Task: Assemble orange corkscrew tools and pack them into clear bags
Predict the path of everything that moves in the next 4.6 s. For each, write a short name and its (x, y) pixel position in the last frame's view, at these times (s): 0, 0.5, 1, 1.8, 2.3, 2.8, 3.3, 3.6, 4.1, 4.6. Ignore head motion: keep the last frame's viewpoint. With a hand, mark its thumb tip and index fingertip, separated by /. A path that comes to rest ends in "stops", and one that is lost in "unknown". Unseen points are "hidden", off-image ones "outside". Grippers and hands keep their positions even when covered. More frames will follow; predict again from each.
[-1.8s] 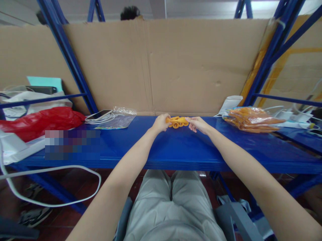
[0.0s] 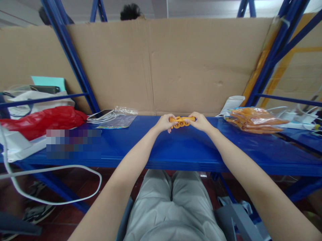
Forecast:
left hand: (178, 123)/(177, 121) (178, 124)/(178, 122) (181, 123)/(180, 121) (179, 123)/(181, 120) (178, 123)/(179, 121) (177, 123)/(179, 120) (169, 119)/(171, 113) (169, 122)/(172, 113) (171, 126)/(173, 122) (171, 125)/(173, 120)
right hand: (184, 119)/(188, 122) (187, 122)/(187, 122) (188, 121)/(188, 120) (188, 124)/(188, 124) (187, 124)/(187, 123) (185, 125)/(184, 124) (183, 125)/(179, 117) (190, 120)/(188, 116) (192, 121)/(196, 121) (194, 123)/(194, 121)

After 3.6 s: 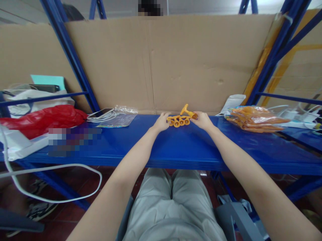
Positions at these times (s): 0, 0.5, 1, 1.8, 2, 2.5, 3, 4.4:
bunch of orange corkscrew tools: (181, 120) (181, 121) (183, 121) (183, 120) (183, 121) (184, 120) (190, 120) (192, 119)
left hand: (169, 121)/(172, 112) (171, 125)/(174, 121) (171, 124)/(173, 119) (173, 126)/(173, 119) (174, 125)/(173, 119) (177, 125)/(176, 120) (183, 123)/(183, 120) (159, 113)/(155, 110)
right hand: (190, 119)/(188, 115) (192, 119)/(197, 120) (194, 122)/(194, 120) (191, 126)/(192, 117) (190, 126)/(191, 115) (191, 125)/(188, 117) (195, 124)/(193, 118) (194, 125)/(193, 117)

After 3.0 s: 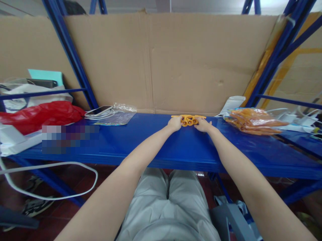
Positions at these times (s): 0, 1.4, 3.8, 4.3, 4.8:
bunch of orange corkscrew tools: (189, 120) (190, 119) (191, 119) (194, 118) (196, 118)
clear plastic bag: (118, 116) (118, 116) (141, 119) (144, 121) (149, 122)
left hand: (182, 123)/(182, 120) (158, 112)/(154, 109) (132, 125)/(131, 126) (134, 125)/(135, 125) (141, 123)/(143, 122)
right hand: (194, 125)/(192, 118) (192, 126)/(192, 117) (187, 124)/(184, 121) (191, 122)/(193, 120) (191, 123)/(194, 120)

